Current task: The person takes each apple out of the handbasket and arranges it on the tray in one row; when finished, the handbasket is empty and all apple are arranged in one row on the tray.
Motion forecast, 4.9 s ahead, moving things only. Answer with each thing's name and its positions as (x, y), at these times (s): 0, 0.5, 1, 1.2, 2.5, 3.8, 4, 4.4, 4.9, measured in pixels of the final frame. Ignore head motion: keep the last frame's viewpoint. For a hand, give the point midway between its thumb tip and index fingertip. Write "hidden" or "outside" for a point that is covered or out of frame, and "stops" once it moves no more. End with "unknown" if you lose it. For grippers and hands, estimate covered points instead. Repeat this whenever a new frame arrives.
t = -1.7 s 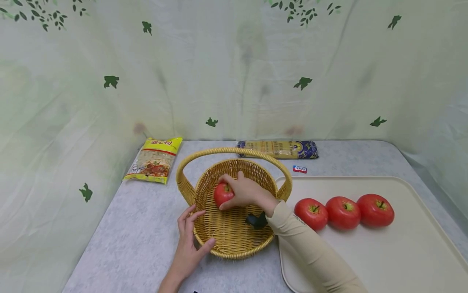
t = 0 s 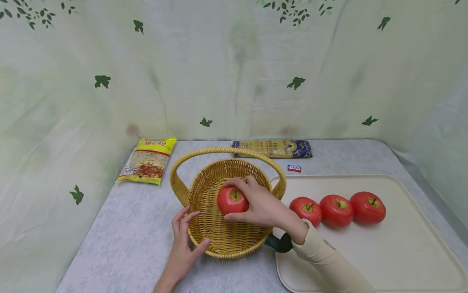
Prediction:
red apple: (233, 201) (243, 209) (267, 210) (286, 206) (385, 187) (401, 202) (400, 203) stops
right hand: (218, 201) (231, 211) (259, 212) (279, 206) (385, 181) (403, 194) (401, 195) (399, 195) (397, 195)

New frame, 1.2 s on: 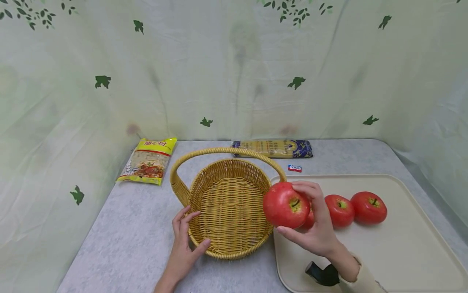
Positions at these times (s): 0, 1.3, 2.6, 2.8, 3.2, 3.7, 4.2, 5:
red apple: (287, 206) (387, 187) (402, 202) (401, 203) (400, 203) (398, 202) stops
right hand: (279, 206) (386, 181) (404, 194) (403, 195) (400, 195) (398, 195) stops

